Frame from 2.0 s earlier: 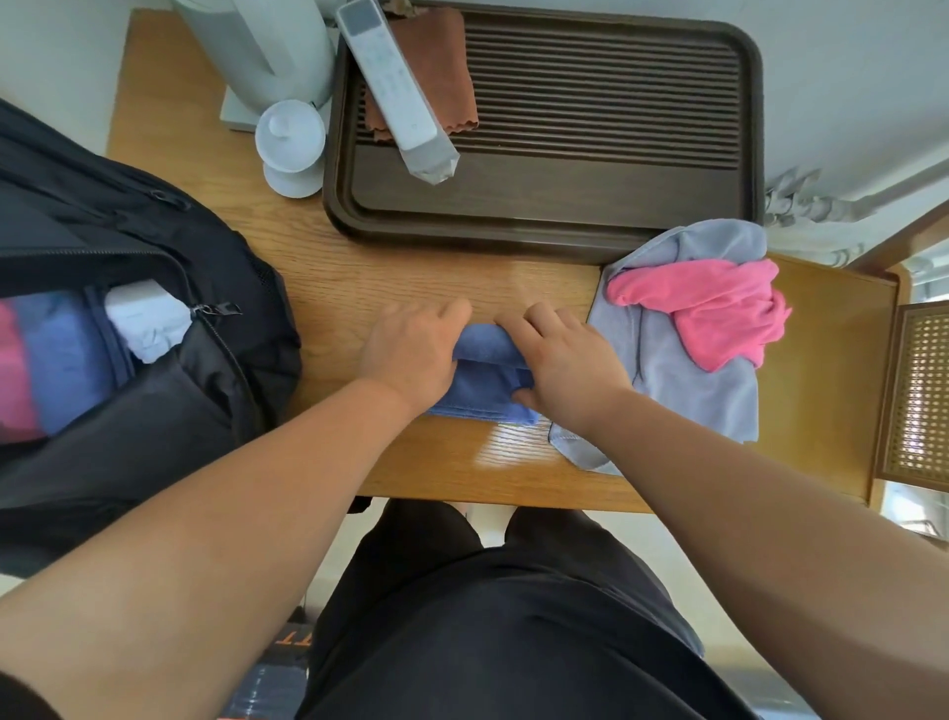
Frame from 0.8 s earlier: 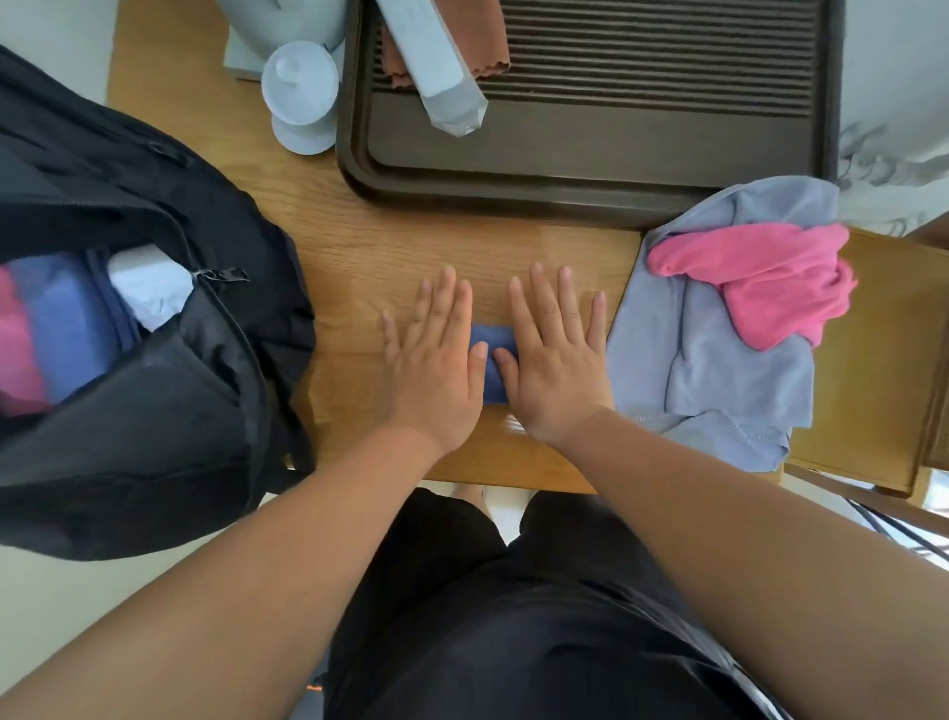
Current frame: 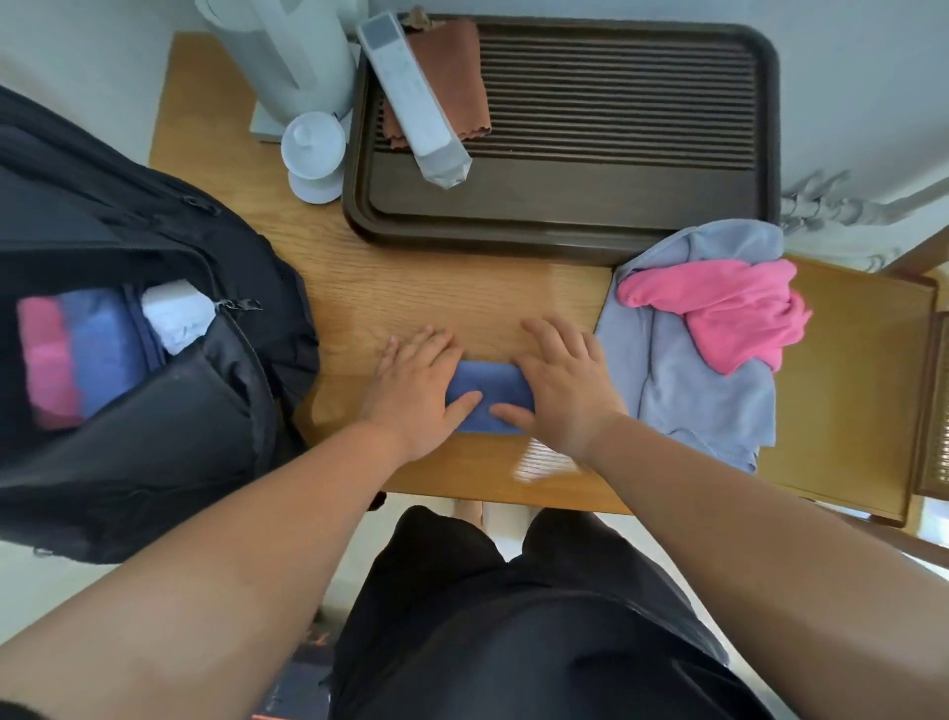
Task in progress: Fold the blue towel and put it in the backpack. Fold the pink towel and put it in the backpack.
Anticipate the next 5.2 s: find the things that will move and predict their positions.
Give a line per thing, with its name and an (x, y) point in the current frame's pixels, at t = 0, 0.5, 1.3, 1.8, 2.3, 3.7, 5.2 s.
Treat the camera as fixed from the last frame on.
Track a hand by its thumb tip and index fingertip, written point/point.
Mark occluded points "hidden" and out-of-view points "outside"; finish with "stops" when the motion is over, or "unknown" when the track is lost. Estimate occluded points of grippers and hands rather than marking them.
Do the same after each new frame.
blue towel: (486, 396) (524, 454) (12, 398) (21, 481) (73, 394) (163, 363) (152, 324)
left hand: (476, 387)/(460, 336) (475, 458)/(457, 442) outside outside (65, 551)/(57, 512) (55, 526)/(49, 487) (596, 428)/(570, 372)
right hand: (492, 404)/(518, 364) (557, 454)/(550, 412) (83, 317)/(138, 259) outside/(50, 352) (80, 339)/(64, 317) (199, 375)/(132, 293) (711, 385)/(724, 337)

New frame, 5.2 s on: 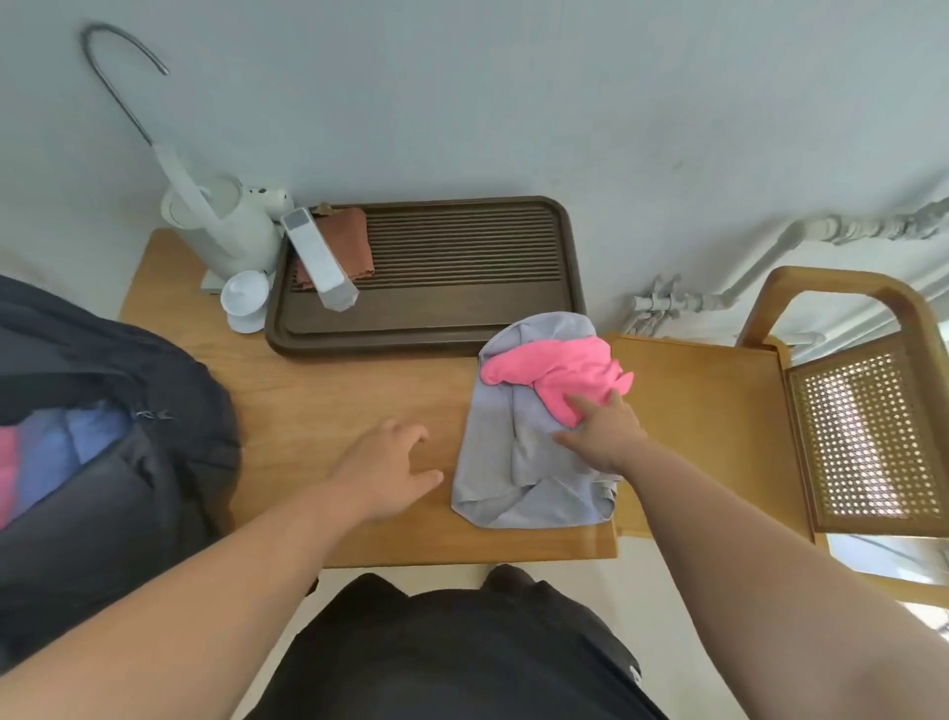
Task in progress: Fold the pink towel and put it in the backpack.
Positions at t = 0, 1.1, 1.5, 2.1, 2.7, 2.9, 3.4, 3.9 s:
pink towel: (565, 373) (542, 449) (442, 480) (386, 644) (484, 507) (485, 495) (477, 465) (481, 460)
left hand: (445, 471)/(431, 432) (506, 370)/(480, 378) (365, 459)/(310, 468) (270, 601)/(257, 614) (399, 469)/(385, 481) (397, 441)/(385, 449) (421, 374)/(415, 353) (377, 482)/(342, 455)
right hand: (553, 435)/(565, 398) (534, 394)/(525, 343) (521, 438)/(567, 462) (510, 603)/(522, 596) (584, 445)/(587, 450) (577, 417)/(579, 419) (589, 364)/(598, 350) (493, 480)/(491, 418)

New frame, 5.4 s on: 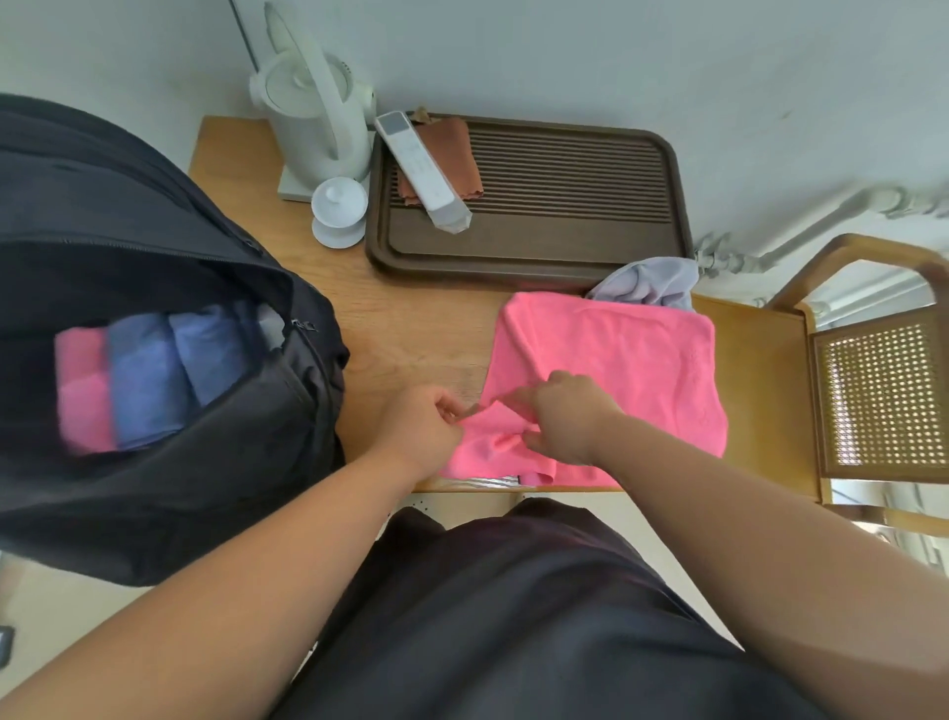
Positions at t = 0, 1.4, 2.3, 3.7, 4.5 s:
pink towel: (601, 386) (581, 377) (477, 402) (627, 376) (599, 396)
left hand: (452, 426)/(468, 415) (422, 463)/(429, 466) (347, 429)/(346, 431) (647, 443)/(648, 436) (509, 443)/(487, 440)
right hand: (525, 427)/(504, 408) (478, 385)/(471, 383) (364, 263)/(390, 264) (638, 290)/(625, 298) (531, 361)/(517, 334)

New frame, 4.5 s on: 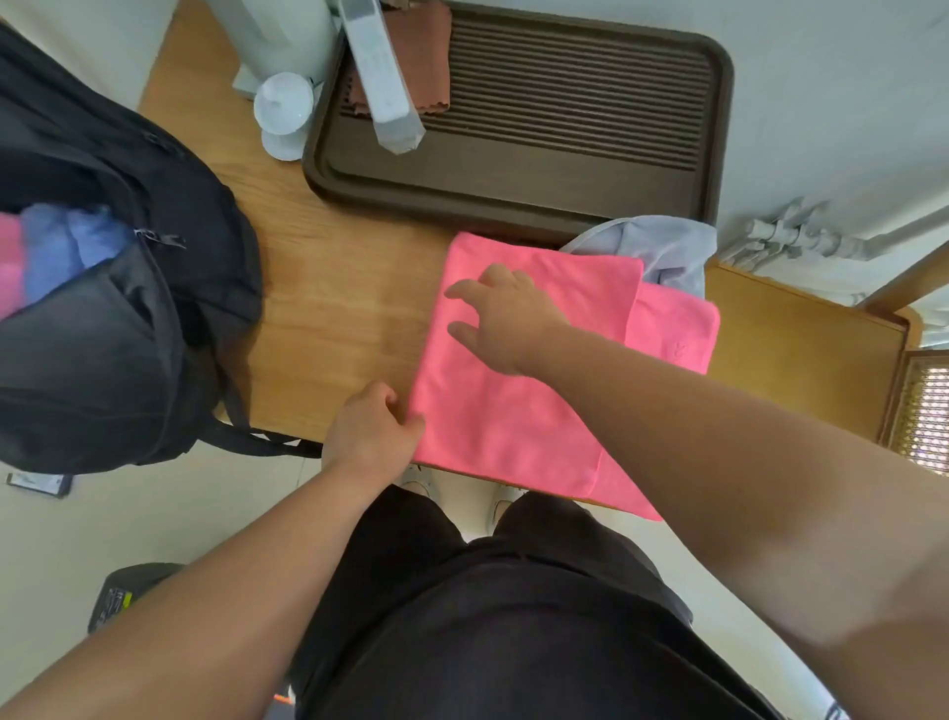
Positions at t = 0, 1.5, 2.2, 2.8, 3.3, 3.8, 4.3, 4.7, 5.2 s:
pink towel: (541, 379) (396, 348) (419, 341) (409, 346) (433, 353) (439, 355) (445, 356) (450, 359) (440, 362)
left hand: (418, 411)/(397, 403) (417, 414)/(386, 408) (439, 449)/(430, 445) (412, 451)/(411, 452) (470, 486)/(472, 479) (507, 478)/(503, 480) (524, 481)/(509, 478) (427, 346)/(409, 317) (392, 270)/(391, 223)
right hand: (450, 323)/(451, 288) (462, 306)/(474, 287) (512, 366)/(513, 295) (447, 308)/(469, 291) (532, 277)/(519, 288) (552, 320)/(557, 309) (549, 321)/(560, 303) (564, 276)/(558, 258) (562, 283)/(552, 279)

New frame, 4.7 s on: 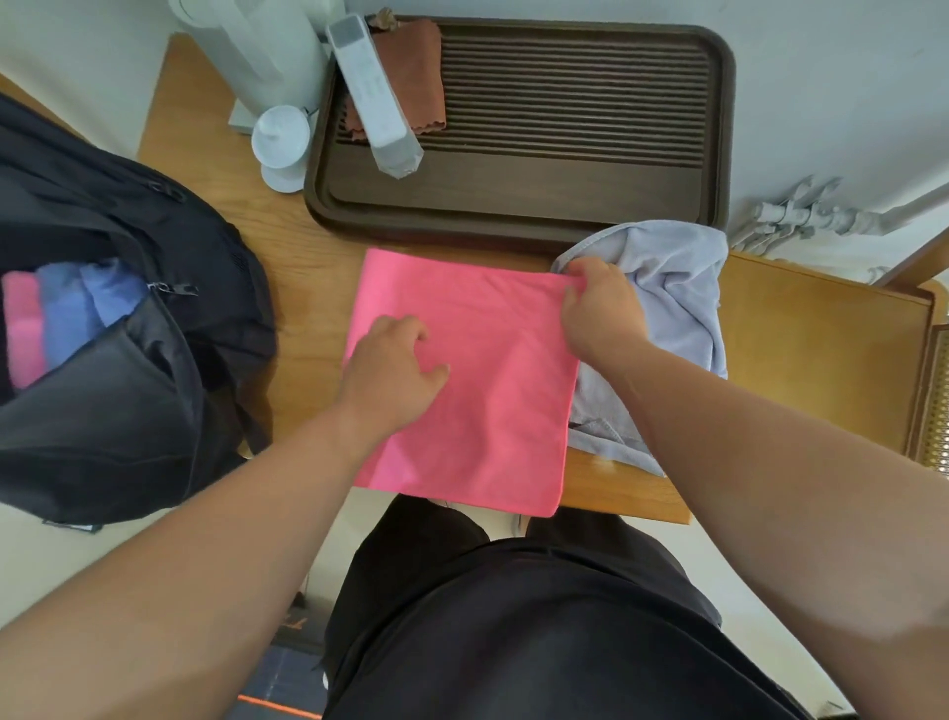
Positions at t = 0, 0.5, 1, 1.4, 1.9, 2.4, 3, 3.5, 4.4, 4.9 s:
pink towel: (467, 379) (456, 382) (450, 379) (448, 387) (443, 367) (445, 410) (445, 417) (437, 429) (433, 433) (450, 425)
left hand: (443, 368)/(423, 340) (401, 293)/(396, 246) (390, 282)/(380, 281) (368, 269)/(360, 272) (325, 268)/(342, 271) (345, 414)/(349, 419) (347, 424)/(357, 427) (322, 395)/(329, 396) (381, 476)/(352, 436) (403, 434)/(377, 365)
right hand: (575, 286)/(568, 268) (574, 292)/(563, 288) (569, 298)/(561, 303) (587, 303)/(575, 304) (571, 306)/(563, 306) (554, 475)/(552, 466) (532, 475)/(532, 461) (546, 453)/(552, 445) (453, 488)/(479, 473) (457, 454)/(495, 385)

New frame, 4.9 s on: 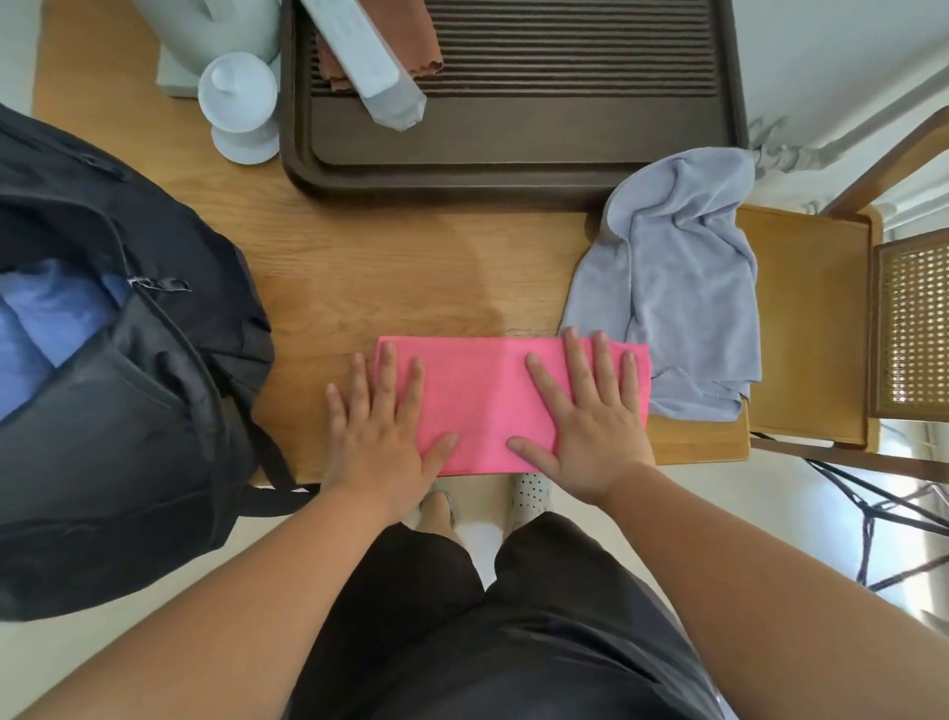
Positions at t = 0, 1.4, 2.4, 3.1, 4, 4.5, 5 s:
pink towel: (501, 405) (468, 410) (551, 402) (539, 397) (532, 397) (530, 402) (498, 392)
left hand: (452, 424)/(407, 353) (357, 366)/(347, 356) (613, 374)/(588, 350) (572, 423)/(494, 347) (529, 468)/(465, 375) (510, 426)/(473, 433) (446, 397)/(440, 354)
right hand: (512, 435)/(538, 355) (500, 470)/(473, 397) (637, 442)/(603, 399) (593, 405)/(580, 345) (564, 343)/(562, 339) (543, 374)/(503, 309) (500, 360)/(521, 342)

